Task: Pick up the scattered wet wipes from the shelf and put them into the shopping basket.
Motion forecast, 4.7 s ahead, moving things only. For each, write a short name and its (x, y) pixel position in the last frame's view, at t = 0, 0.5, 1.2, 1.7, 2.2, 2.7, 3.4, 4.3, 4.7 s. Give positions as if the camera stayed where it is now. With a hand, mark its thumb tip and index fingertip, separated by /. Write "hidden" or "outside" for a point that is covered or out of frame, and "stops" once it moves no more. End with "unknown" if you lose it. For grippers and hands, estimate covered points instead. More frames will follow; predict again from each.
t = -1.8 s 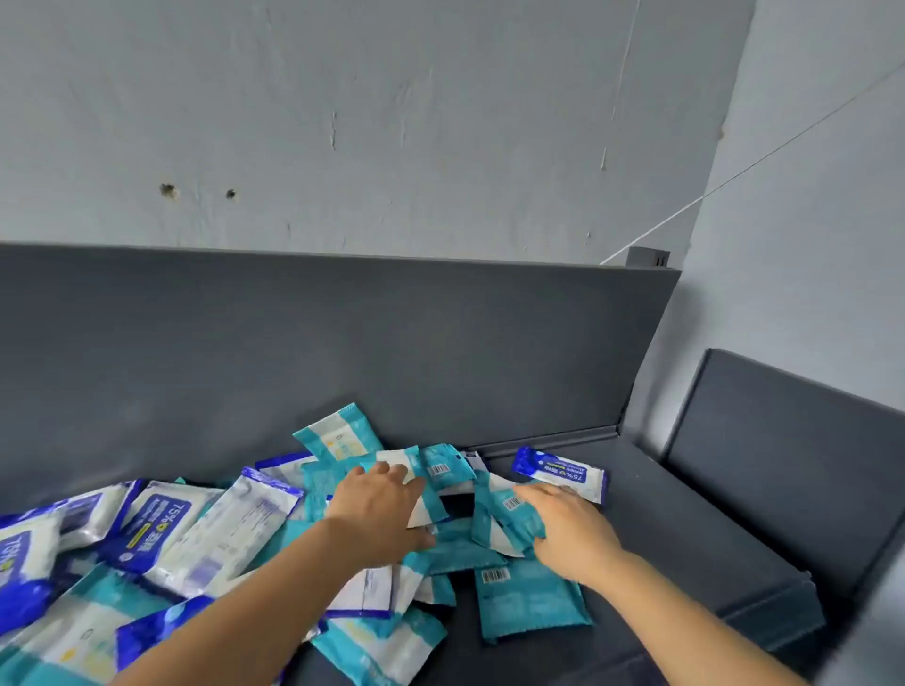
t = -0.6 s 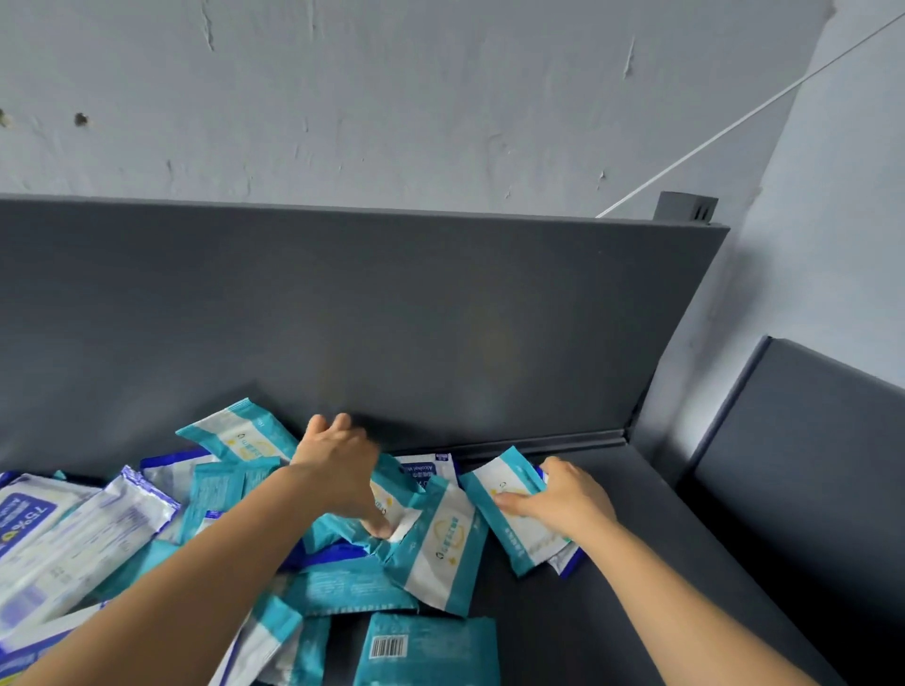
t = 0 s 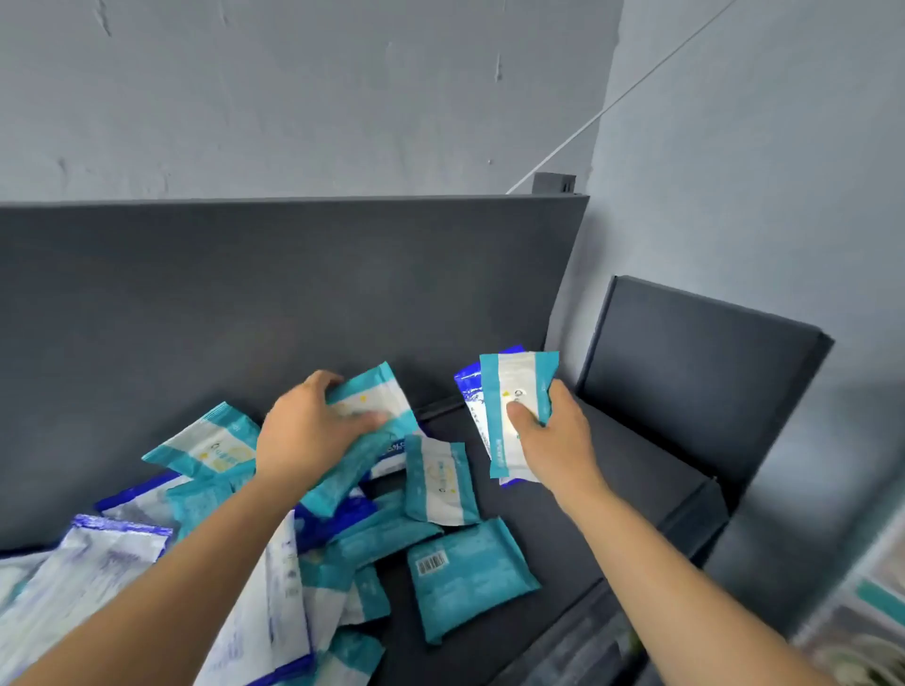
bunch of teal and white wipe packs: (362, 431) (601, 628) hidden hidden hidden hidden hidden hidden hidden
teal wipe pack bunched with a blue pack: (512, 413) outside hidden hidden hidden hidden hidden hidden hidden
left hand: (391, 410)/(342, 384) (641, 564)/(591, 545) unknown
right hand: (515, 402)/(521, 398) (804, 664)/(829, 646) unknown

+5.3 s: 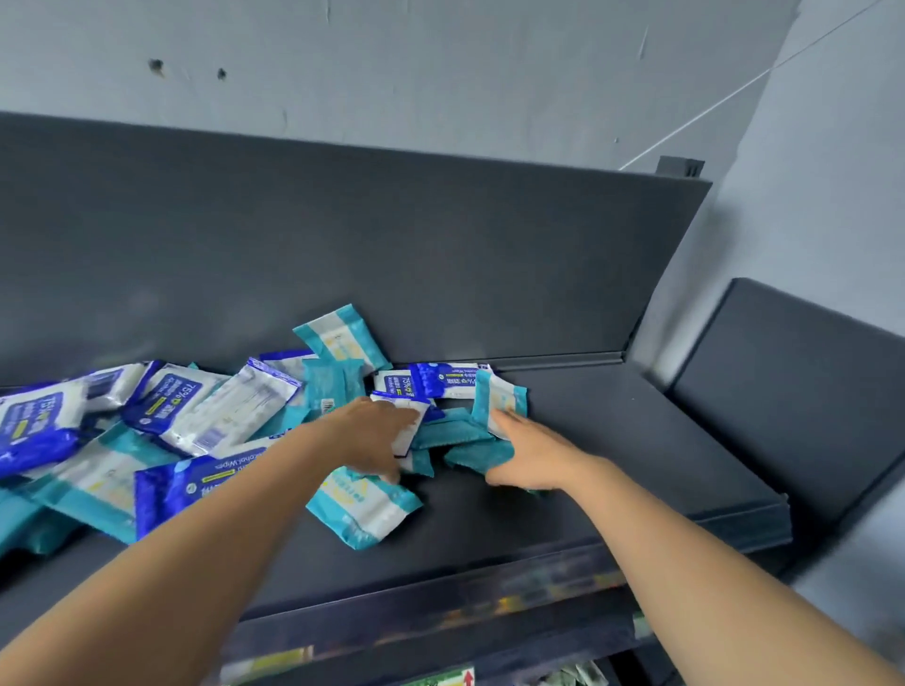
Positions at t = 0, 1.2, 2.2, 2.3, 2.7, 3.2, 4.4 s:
bunch of blue-white and teal wipe packs: (402, 423) (433, 413) hidden hidden hidden hidden hidden
bunch of teal wipe packs: (493, 431) (539, 441) hidden hidden hidden hidden hidden
left hand: (399, 476)/(412, 414) (419, 398)/(435, 379) unknown
right hand: (485, 475)/(482, 418) (549, 469)/(567, 422) unknown

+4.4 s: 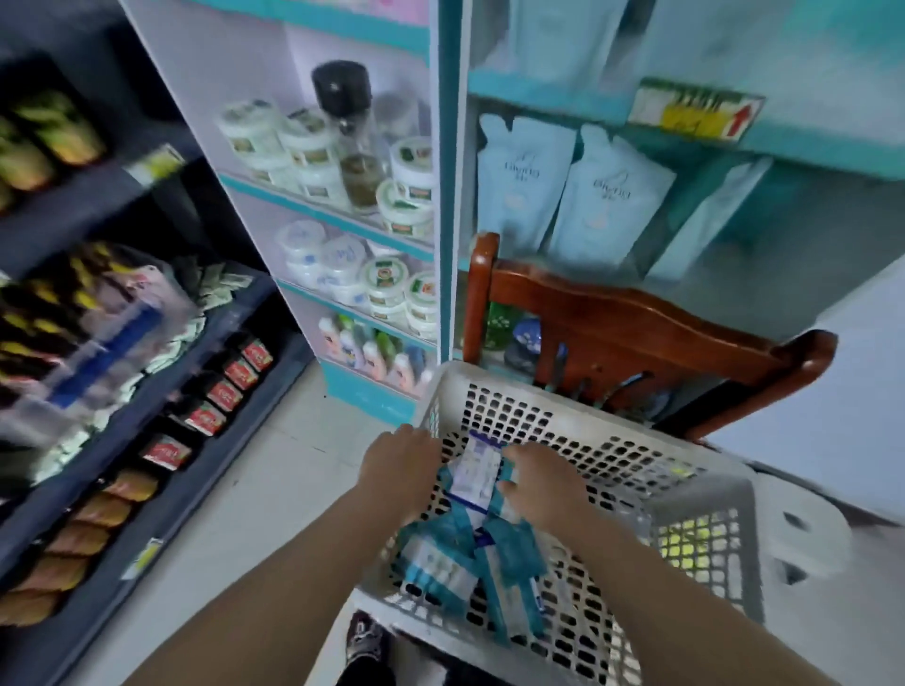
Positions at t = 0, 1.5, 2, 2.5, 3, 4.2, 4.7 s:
left hand: (413, 466)/(422, 450) outside outside outside outside outside outside
right hand: (499, 474)/(503, 448) outside outside outside outside outside outside

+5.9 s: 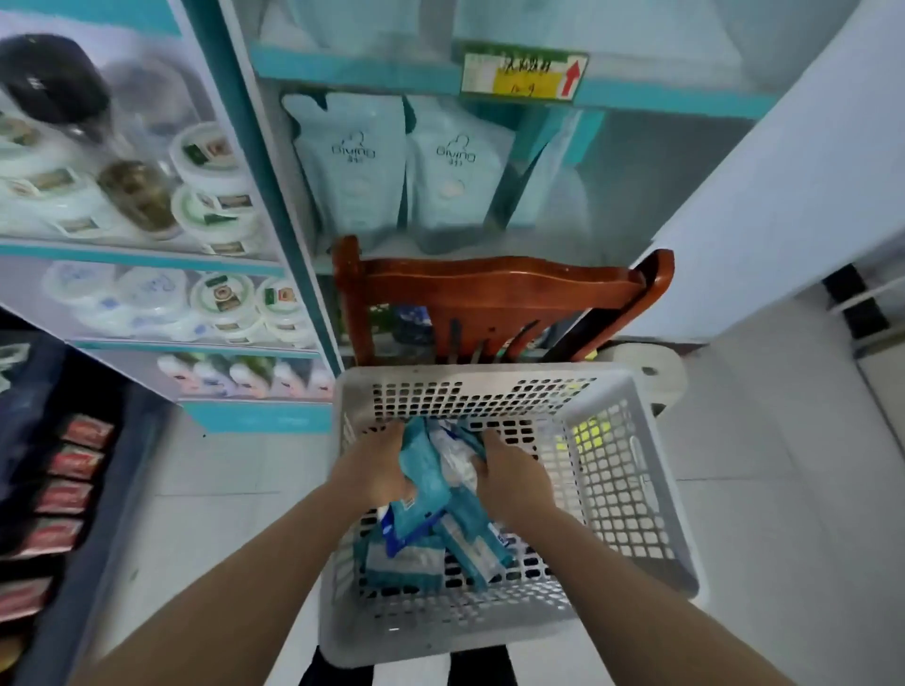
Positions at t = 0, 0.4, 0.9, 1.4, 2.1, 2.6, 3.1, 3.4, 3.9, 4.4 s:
teal barcode wipe pack bunched with a blue pack: (419, 484) (413, 510) (387, 496) (389, 504) stops
bunch of white-blue and teal wipe packs: (457, 453) (449, 498) (436, 505) (438, 517) stops
left hand: (417, 490)/(408, 440) (411, 504)/(396, 449) (400, 545)/(402, 487) (397, 548)/(393, 511) outside unknown
right hand: (477, 450)/(483, 428) (465, 493)/(468, 480) (447, 517)/(437, 480) (457, 530)/(450, 486) (238, 639)/(210, 564) unknown

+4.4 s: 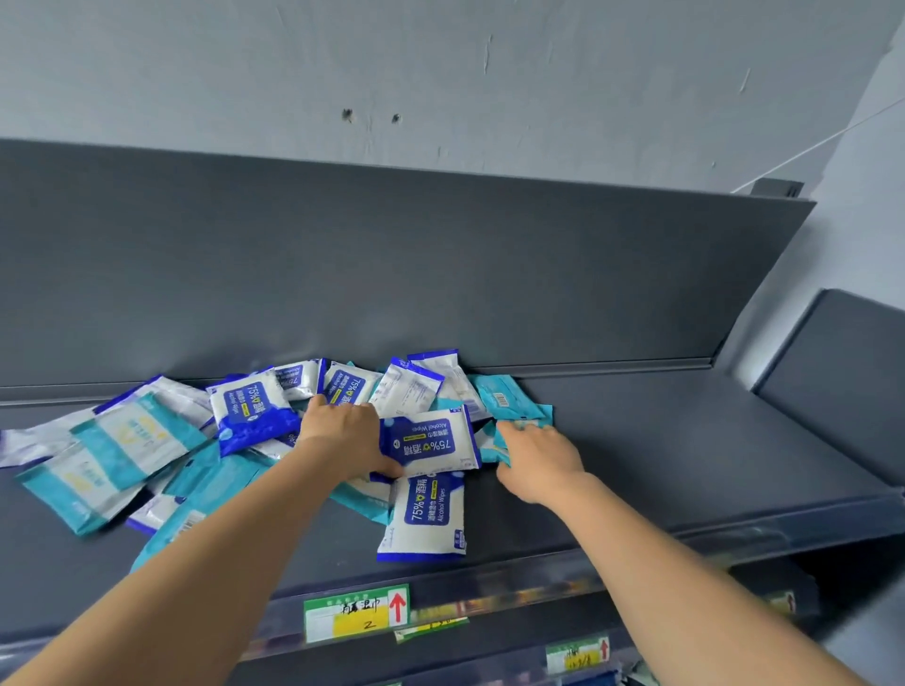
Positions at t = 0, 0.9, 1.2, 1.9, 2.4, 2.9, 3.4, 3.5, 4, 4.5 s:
blue alcohol wipe pack bunched with a teal pack: (424, 443) (465, 407) (534, 520) outside hidden hidden outside outside outside outside
small bunch of teal and white wipe packs: (506, 437) (547, 418) (632, 551) hidden hidden hidden hidden hidden hidden hidden
left hand: (410, 464)/(364, 430) (463, 427)/(442, 412) (529, 570)/(512, 525) unknown
right hand: (502, 461)/(505, 431) (564, 445)/(572, 390) (652, 609)/(668, 528) unknown

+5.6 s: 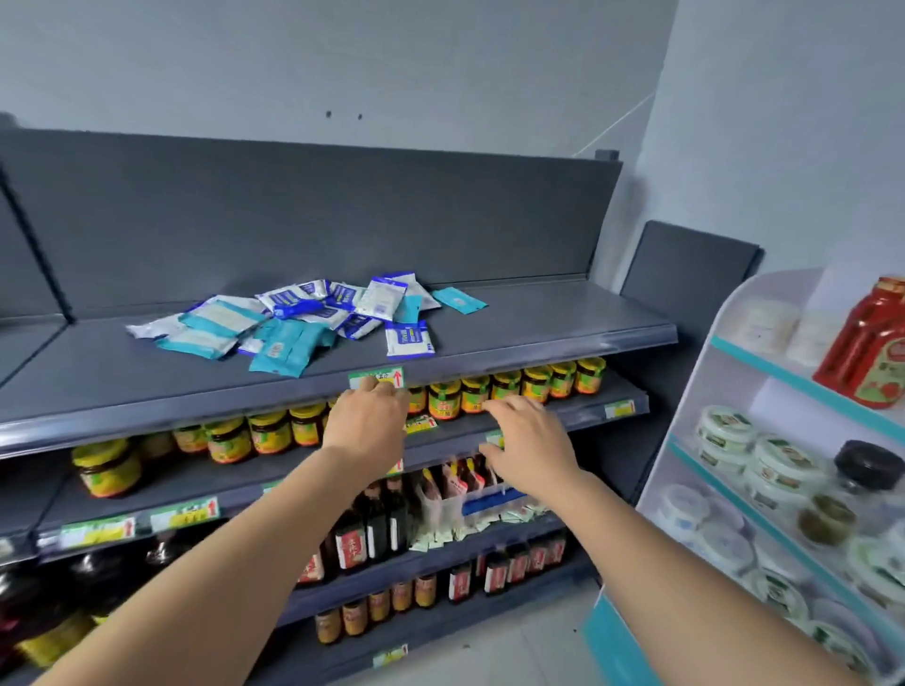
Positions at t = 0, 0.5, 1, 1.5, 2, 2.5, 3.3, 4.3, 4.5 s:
teal-white wipe pack bunched with blue packs: hidden hidden (316, 326) (293, 310) (298, 315) (328, 280) (454, 329) outside outside
bunch of blue and white alcohol wipe packs: (409, 339) (409, 339) (406, 342) (392, 308) (390, 309) (385, 279) (510, 332) outside outside
left hand: (399, 420)/(401, 401) (326, 351)/(325, 338) (306, 318)/(304, 317) (302, 294)/(279, 295) (311, 298)/(278, 294) (331, 264)/(310, 263) (460, 310)/(445, 307) (896, 680)/(854, 640) outside
right hand: (477, 438)/(482, 397) (412, 350)/(424, 328) (390, 343)/(412, 313) (383, 307)/(369, 281) (380, 310)/(363, 289) (387, 274)/(400, 268) (512, 332)/(530, 332) outside outside

